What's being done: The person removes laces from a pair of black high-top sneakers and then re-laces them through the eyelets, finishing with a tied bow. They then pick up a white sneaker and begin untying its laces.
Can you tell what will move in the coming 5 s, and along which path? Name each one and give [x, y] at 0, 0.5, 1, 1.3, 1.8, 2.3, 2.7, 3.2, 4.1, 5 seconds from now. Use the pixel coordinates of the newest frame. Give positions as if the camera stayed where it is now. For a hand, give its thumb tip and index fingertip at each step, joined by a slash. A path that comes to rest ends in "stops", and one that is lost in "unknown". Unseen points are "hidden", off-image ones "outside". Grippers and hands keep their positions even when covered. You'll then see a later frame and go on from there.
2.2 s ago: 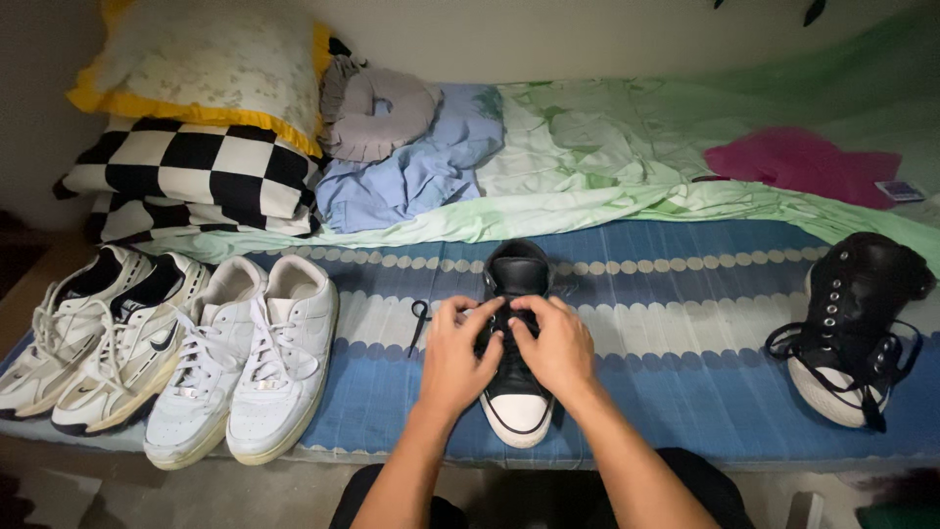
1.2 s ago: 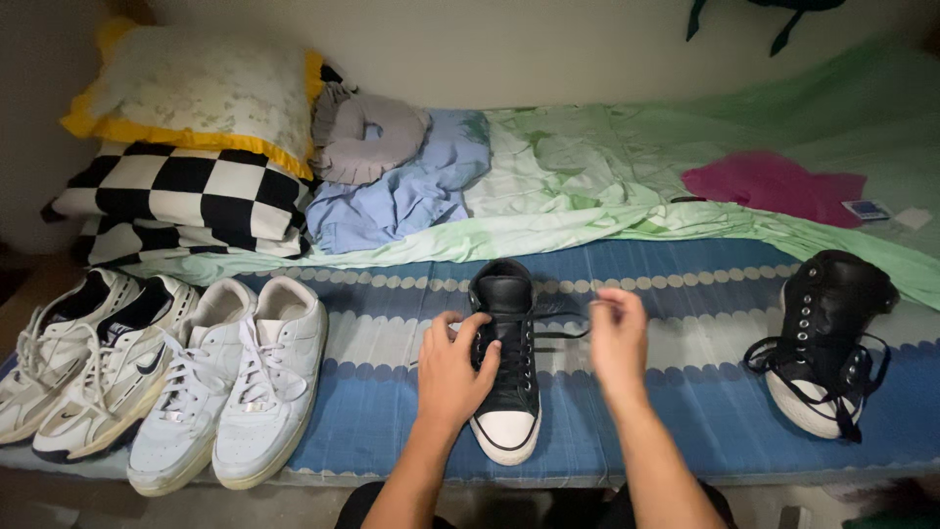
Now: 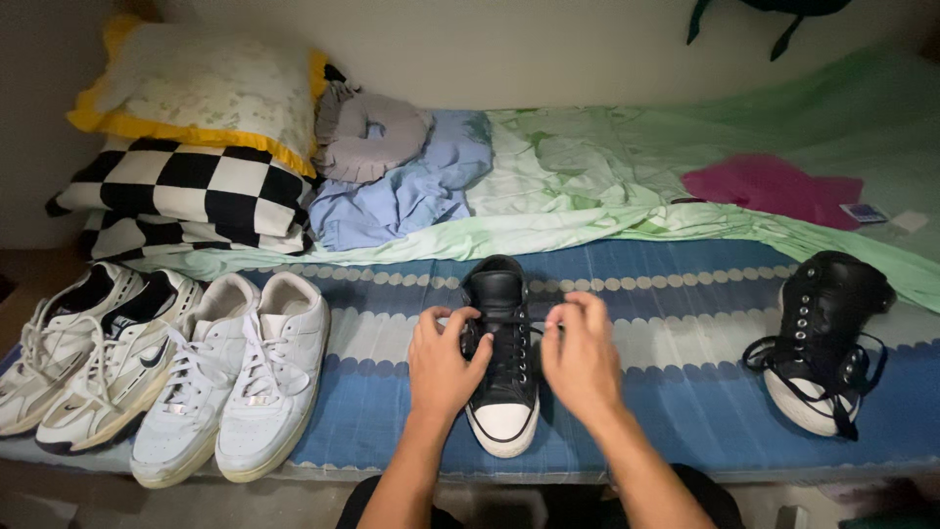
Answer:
black shoelace: [532, 325] [594, 335] [606, 331] [577, 343] [564, 340] [496, 341] [490, 344] [511, 342] [478, 360] [447, 410]
left hand: [487, 338]/[475, 314] [486, 337]/[474, 315] [493, 334]/[485, 311] [500, 338]/[496, 325] [490, 335]/[485, 329] [462, 336]/[454, 323] [455, 343]/[460, 332] [470, 334]/[485, 363] [440, 368]/[441, 380] [471, 352]/[475, 364]
right hand: [551, 327]/[556, 320] [681, 308]/[679, 303] [709, 309]/[709, 302] [638, 306]/[640, 299] [514, 368]/[538, 346] [513, 348]/[525, 319] [507, 342]/[504, 334] [454, 409]/[444, 395] [520, 348]/[514, 326] [457, 396]/[450, 385]

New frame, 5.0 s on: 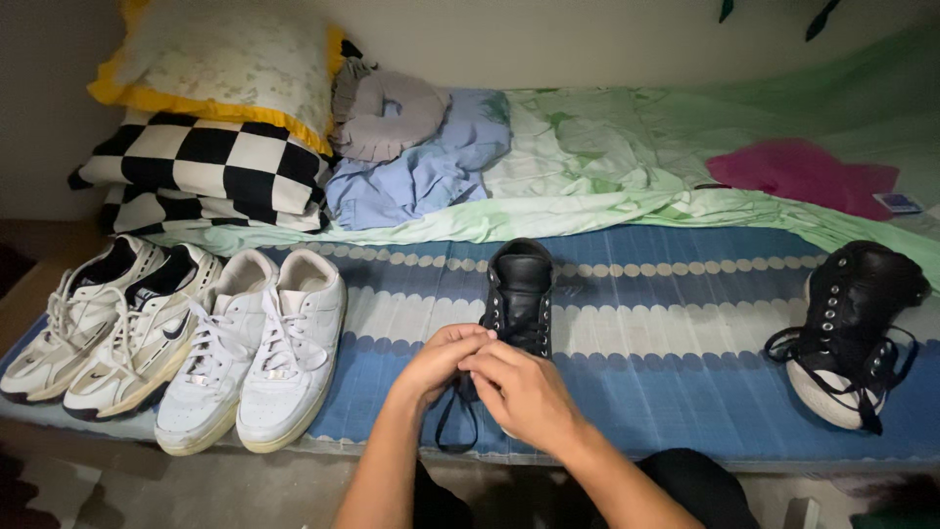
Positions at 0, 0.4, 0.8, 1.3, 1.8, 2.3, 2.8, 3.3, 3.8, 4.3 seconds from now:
black shoelace: [463, 389] [465, 349] [458, 357] [510, 332] [551, 323] [517, 336] [518, 334] [571, 321] [572, 340] [529, 337]
left hand: [487, 334]/[491, 346] [422, 304]/[432, 312] [410, 311]/[394, 308] [503, 336]/[501, 298] [504, 335]/[500, 301] [505, 337]/[497, 302] [503, 336]/[492, 303] [498, 334]/[487, 301] [504, 335]/[497, 302] [521, 338]/[515, 327]
right hand: [473, 376]/[467, 365] [524, 334]/[524, 318] [520, 335]/[519, 313] [526, 328]/[527, 321] [618, 305]/[610, 308] [532, 323]/[531, 302] [533, 318]/[536, 311] [645, 290]/[646, 287] [641, 295]/[648, 289] [530, 322]/[547, 303]

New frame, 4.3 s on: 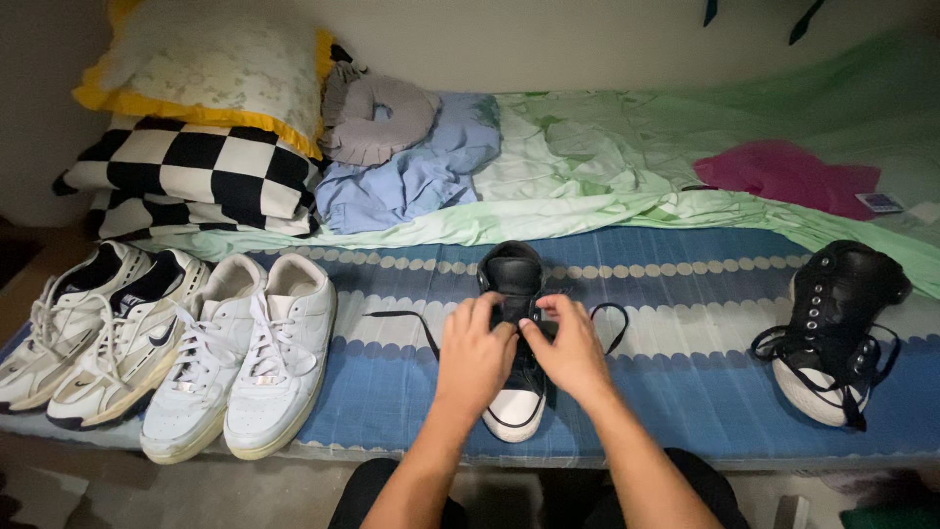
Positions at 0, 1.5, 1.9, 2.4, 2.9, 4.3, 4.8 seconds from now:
black shoelace: [523, 338] [481, 340] [525, 335] [463, 342] [455, 343] [441, 345] [439, 345]
left hand: [516, 339]/[510, 328] [473, 336]/[471, 311] [498, 346]/[504, 326] [482, 331]/[481, 324] [445, 304]/[448, 303] [402, 296]/[413, 302] [398, 304]/[394, 288]
right hand: [524, 323]/[541, 304] [511, 319]/[514, 318] [455, 355]/[458, 348] [480, 334]/[482, 324] [520, 335]/[518, 326] [548, 309]/[549, 307] [504, 340]/[503, 335]

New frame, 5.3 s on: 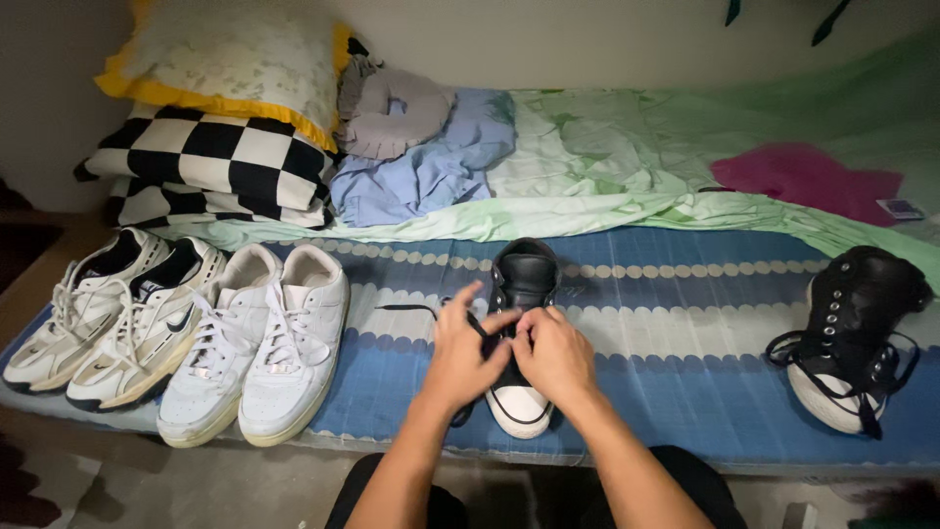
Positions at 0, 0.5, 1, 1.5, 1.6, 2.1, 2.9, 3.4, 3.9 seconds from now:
black shoelace: [492, 341] [533, 342] [523, 341] [526, 333] [533, 325] [562, 322] [527, 338] [588, 334] [579, 358]
right hand: [518, 335]/[525, 327] [585, 325]/[590, 328] [543, 325]/[539, 299] [548, 313]/[551, 306] [573, 301]/[575, 296] [634, 335]/[637, 334] [544, 315]/[546, 309] [690, 283]/[691, 277] [652, 287]/[655, 270]

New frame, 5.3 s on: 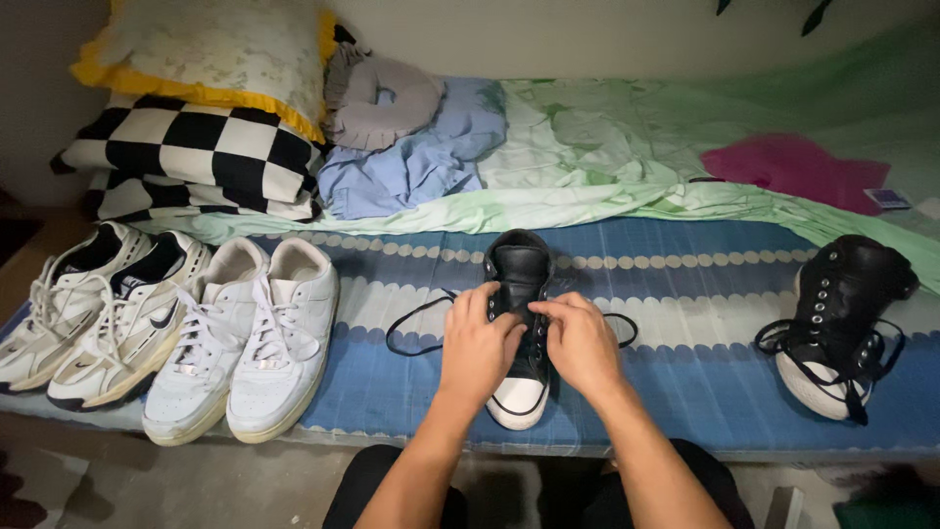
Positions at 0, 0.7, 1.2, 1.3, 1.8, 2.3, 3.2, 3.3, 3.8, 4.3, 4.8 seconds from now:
black shoelace: [526, 341] [531, 338] [495, 334] [494, 334] [494, 334] [529, 337] [456, 326] [457, 329] [518, 333] [507, 333] [454, 327]
left hand: [522, 333]/[519, 321] [525, 336]/[522, 327] [470, 319]/[460, 312] [462, 316]/[453, 312] [469, 317]/[463, 309] [524, 337]/[523, 323] [396, 303]/[388, 301] [404, 305]/[396, 302] [518, 333]/[520, 314] [494, 314]/[492, 308] [413, 300]/[408, 294]

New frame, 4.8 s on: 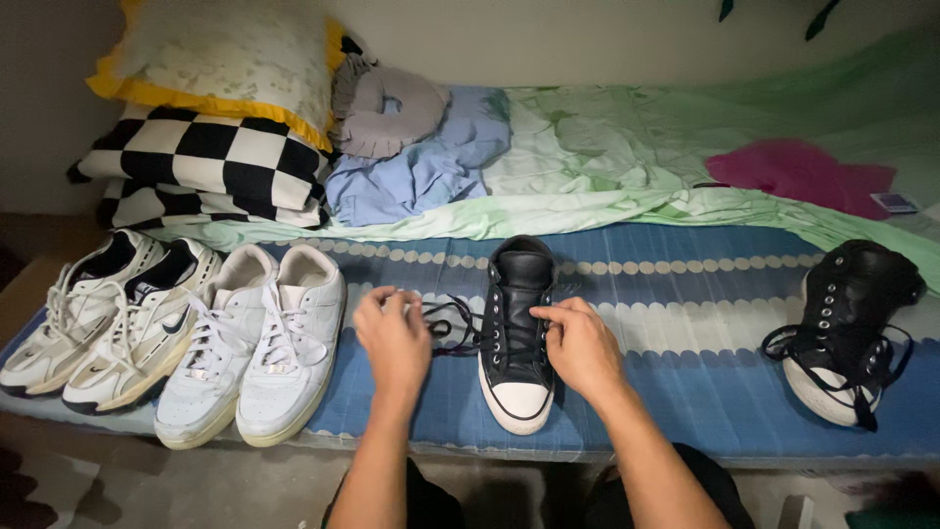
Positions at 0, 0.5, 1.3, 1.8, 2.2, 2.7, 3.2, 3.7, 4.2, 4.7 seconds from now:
black shoelace: [458, 332] [443, 330] [460, 328] [467, 328] [434, 330] [479, 336] [470, 334] [496, 341] [510, 335] [560, 330]
left hand: [417, 305]/[412, 300] [525, 337]/[523, 319] [430, 306]/[427, 302] [451, 309]/[448, 297] [518, 336]/[515, 321] [470, 310]/[469, 304] [467, 325]/[475, 296] [499, 345]/[504, 313] [497, 346]/[501, 314] [495, 345]/[496, 318]
right hand: [555, 327]/[535, 312] [554, 326]/[534, 312] [545, 329]/[534, 314] [544, 329]/[533, 312] [544, 330]/[531, 313] [536, 329]/[532, 313] [510, 341]/[508, 326] [512, 328]/[519, 321] [523, 329]/[525, 325] [617, 304]/[606, 308]

